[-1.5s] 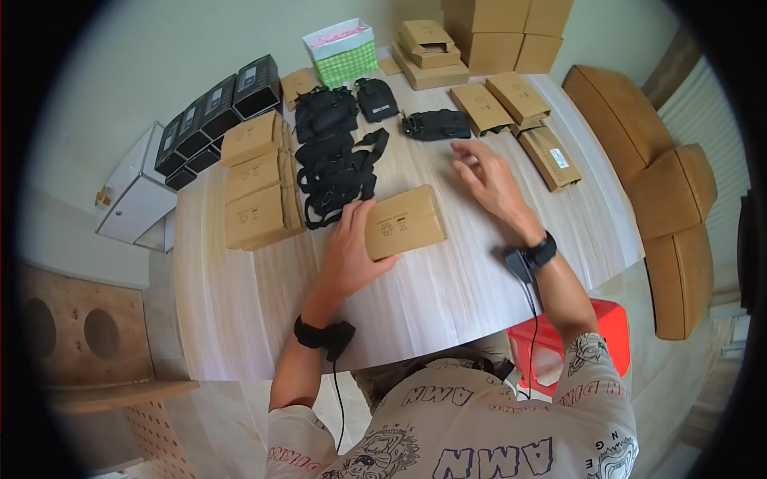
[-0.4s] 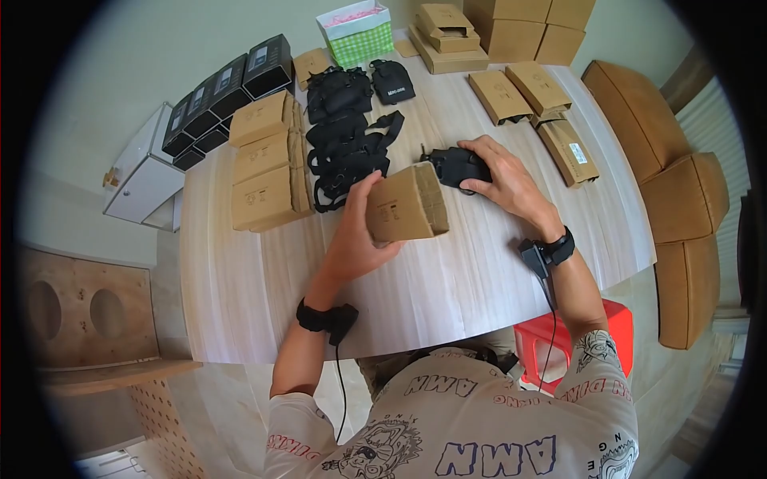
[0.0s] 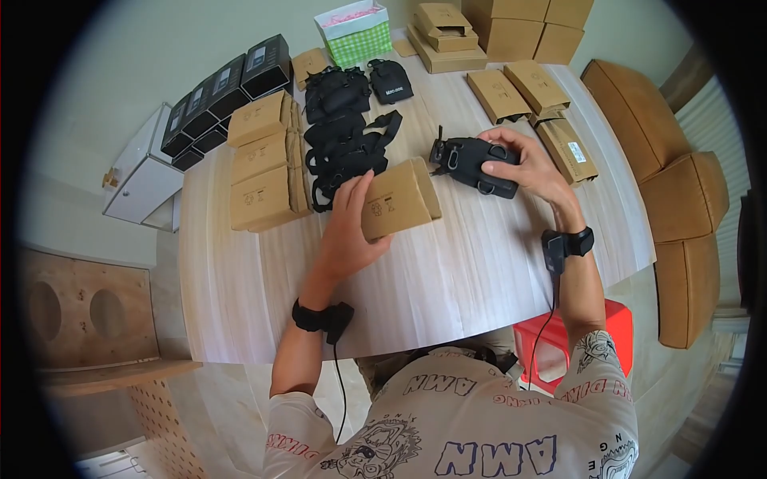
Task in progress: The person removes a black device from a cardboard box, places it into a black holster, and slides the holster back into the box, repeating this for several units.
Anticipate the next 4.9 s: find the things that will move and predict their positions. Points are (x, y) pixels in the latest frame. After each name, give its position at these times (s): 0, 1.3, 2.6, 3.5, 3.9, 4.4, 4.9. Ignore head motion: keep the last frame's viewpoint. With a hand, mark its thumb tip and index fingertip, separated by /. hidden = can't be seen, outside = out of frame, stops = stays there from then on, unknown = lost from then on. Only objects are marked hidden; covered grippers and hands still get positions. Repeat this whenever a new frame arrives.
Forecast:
brown cardboard sleeve box: (398, 200) (403, 218) (401, 216) (377, 207) (377, 207) (377, 207) (390, 218)
black holster with metal rings: (477, 165) (475, 202) (480, 194) (440, 227) (438, 244) (440, 248) (475, 209)
left hand: (385, 229)/(372, 171) (393, 246)/(388, 188) (394, 245)/(386, 190) (419, 245)/(401, 228) (417, 241)/(401, 212) (420, 248)/(408, 218) (402, 249)/(381, 192)
right hand: (482, 169)/(478, 147) (474, 194)/(470, 183) (472, 178)/(464, 176) (433, 208)/(421, 208) (425, 234)/(415, 224) (421, 245)/(421, 233) (455, 190)/(460, 193)

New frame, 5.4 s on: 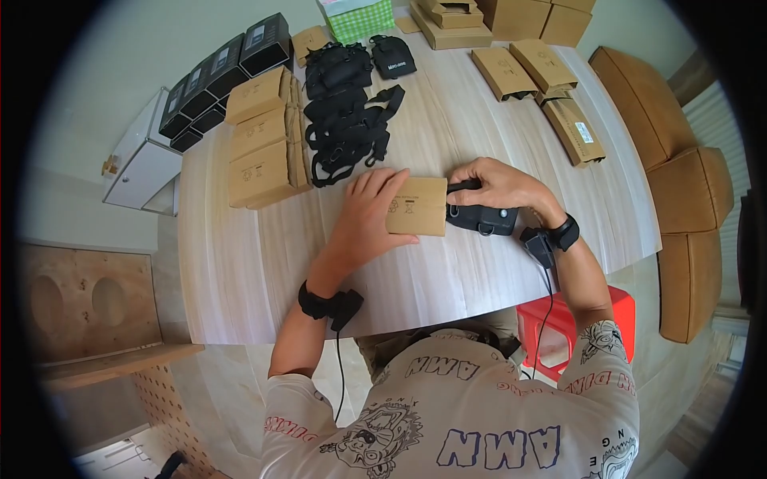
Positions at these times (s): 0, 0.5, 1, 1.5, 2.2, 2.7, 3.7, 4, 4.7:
brown cardboard sleeve box: (407, 206) (406, 201) (405, 196) (406, 192) (401, 176) (401, 170) (407, 179) (409, 183) (398, 178)
black holster with metal rings: (478, 213) (464, 206) (455, 194) (448, 187) (454, 172) hidden hidden hidden hidden
left hand: (413, 240)/(408, 171) (410, 235)/(403, 168) (411, 230)/(400, 166) (414, 225)/(397, 160) (384, 181)/(363, 149) (372, 175)/(353, 144) (377, 182)/(362, 152) (377, 181)/(361, 151) (371, 176)/(349, 148)
right hand: (449, 199)/(453, 195) (459, 191)/(460, 160) (455, 184)/(451, 173) (441, 179)/(431, 173) (451, 167)/(436, 156) (449, 159)/(440, 158) (451, 154)/(446, 155) (432, 203)/(430, 143) (425, 192)/(443, 130)

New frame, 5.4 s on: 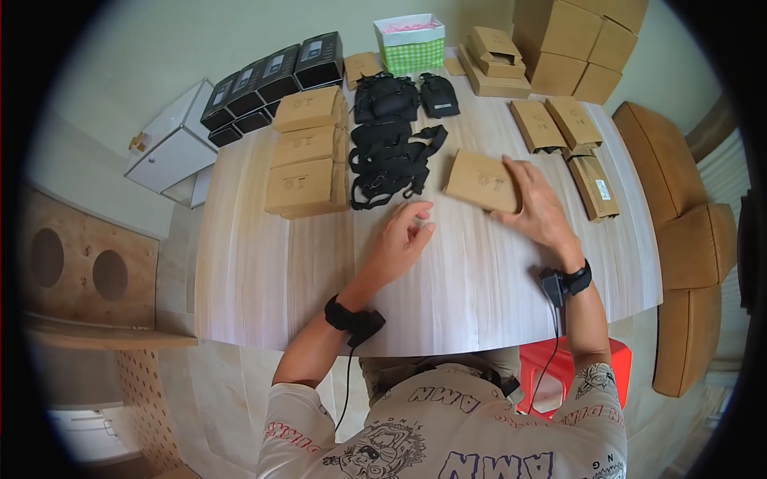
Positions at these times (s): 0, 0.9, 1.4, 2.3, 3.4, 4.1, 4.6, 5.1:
brown cardboard sleeve box: (482, 181) (554, 182) (558, 175) (562, 183) stops
brown cardboard sleeve box: (303, 186) (303, 186) (303, 186) (304, 186) (448, 254) stops
black holster with strap: (387, 183) (387, 183) (387, 183) (387, 183) (387, 183) (387, 183) (437, 201) (459, 190)
left hand: (430, 228)/(428, 206) (433, 232)/(438, 218) (433, 233)/(437, 218) (331, 181)/(315, 157) (444, 288)/(437, 227) (409, 222)/(393, 190) (392, 213)/(386, 196) (441, 277)/(439, 219)
right hand: (498, 213)/(508, 158) (548, 203)/(577, 188) (550, 196)/(580, 182) (493, 207)/(500, 205) (494, 206)/(499, 203) (462, 196)/(460, 181) (443, 204)/(430, 180) (480, 189)/(483, 167)

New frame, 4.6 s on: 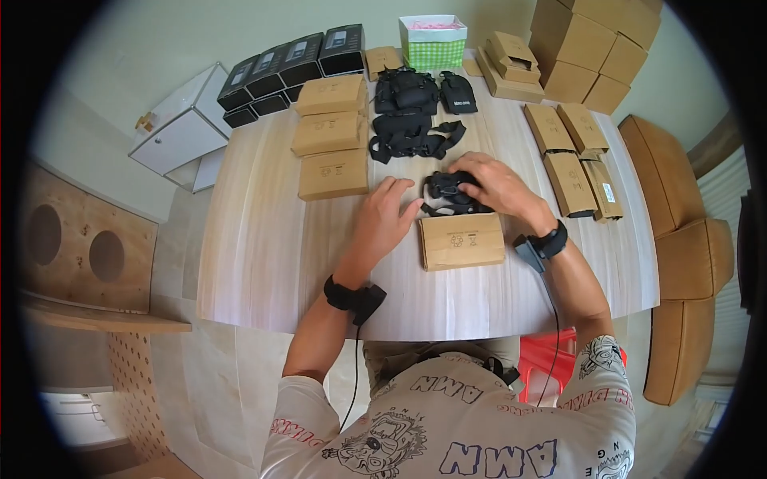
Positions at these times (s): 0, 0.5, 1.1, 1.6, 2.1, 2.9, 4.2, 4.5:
brown cardboard sleeve box: (461, 241) (461, 241) (428, 200) (431, 200) (432, 204) hidden hidden (432, 204)
black holster with strap: (454, 192) (474, 183) (476, 184) (481, 183) (493, 176) stops
left hand: (413, 198)/(408, 181) (458, 262)/(459, 206) (414, 243)/(419, 176) (420, 230)/(421, 170) (417, 229)/(420, 179) unknown
right hand: (461, 194)/(451, 170) (496, 183)/(499, 162) (474, 201)/(478, 166) (485, 195)/(488, 167) (498, 186)/(503, 162) stops

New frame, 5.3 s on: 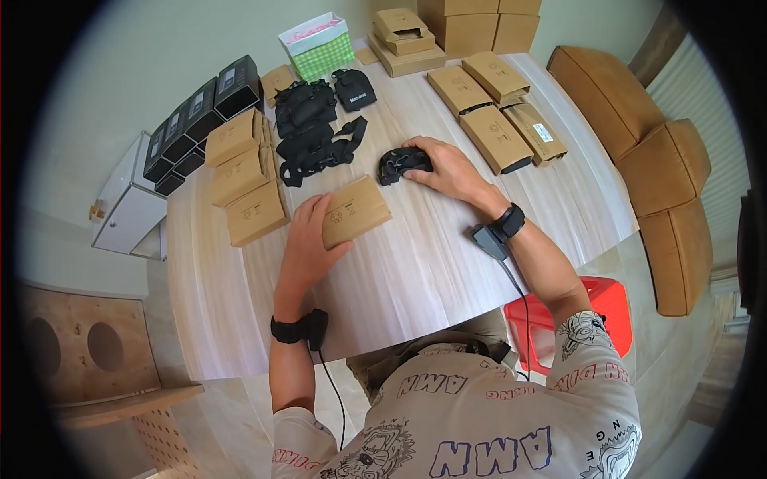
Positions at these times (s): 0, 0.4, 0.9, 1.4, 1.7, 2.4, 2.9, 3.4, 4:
black holster with strap: (405, 164) (404, 192) (403, 188) (399, 191) (403, 195) (405, 206) (401, 198) stops
left hand: (347, 245)/(328, 194) (346, 246)/(329, 194) (343, 247)/(324, 191) (355, 243)/(325, 194) (358, 246)/(329, 193) (364, 253)/(341, 196) (361, 250)/(338, 195) (364, 249)/(339, 195) (368, 242)/(338, 190)
right hand: (409, 175)/(407, 149) (407, 209)/(394, 189) (414, 200)/(396, 177) (404, 203)/(392, 181) (407, 204)/(389, 187) (401, 217)/(385, 197) (393, 210)/(385, 193) (385, 213)/(381, 197) (391, 202)/(387, 185)

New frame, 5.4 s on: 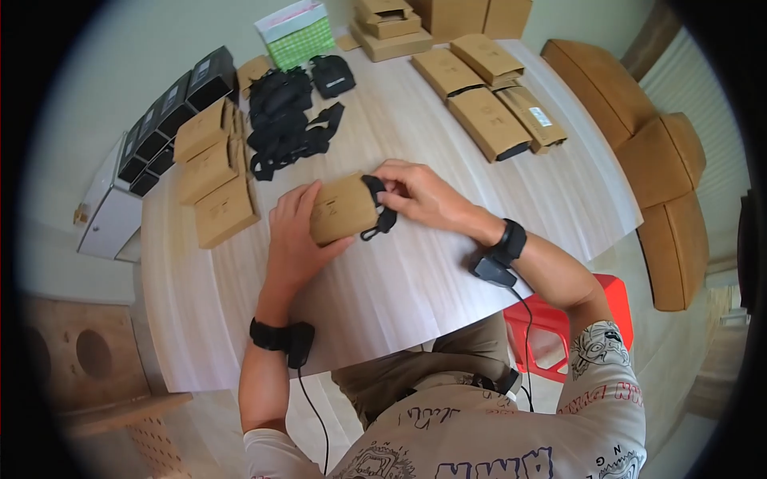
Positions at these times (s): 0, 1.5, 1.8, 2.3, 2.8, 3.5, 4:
black holster with strap: (380, 204) (375, 165) (371, 177) (369, 188) hidden hidden hidden
left hand: (344, 241)/(318, 182) (344, 229)/(308, 175) (347, 230)/(308, 176) (346, 231)/(307, 177) (352, 237)/(320, 180) (354, 238)/(319, 177) (318, 206)/(316, 176)
right hand: (381, 198)/(368, 176) (396, 156)/(389, 149) (381, 179)/(377, 168) (381, 188)/(375, 176) (381, 202)/(379, 196) (369, 193)/(370, 167) (375, 194)/(369, 161)

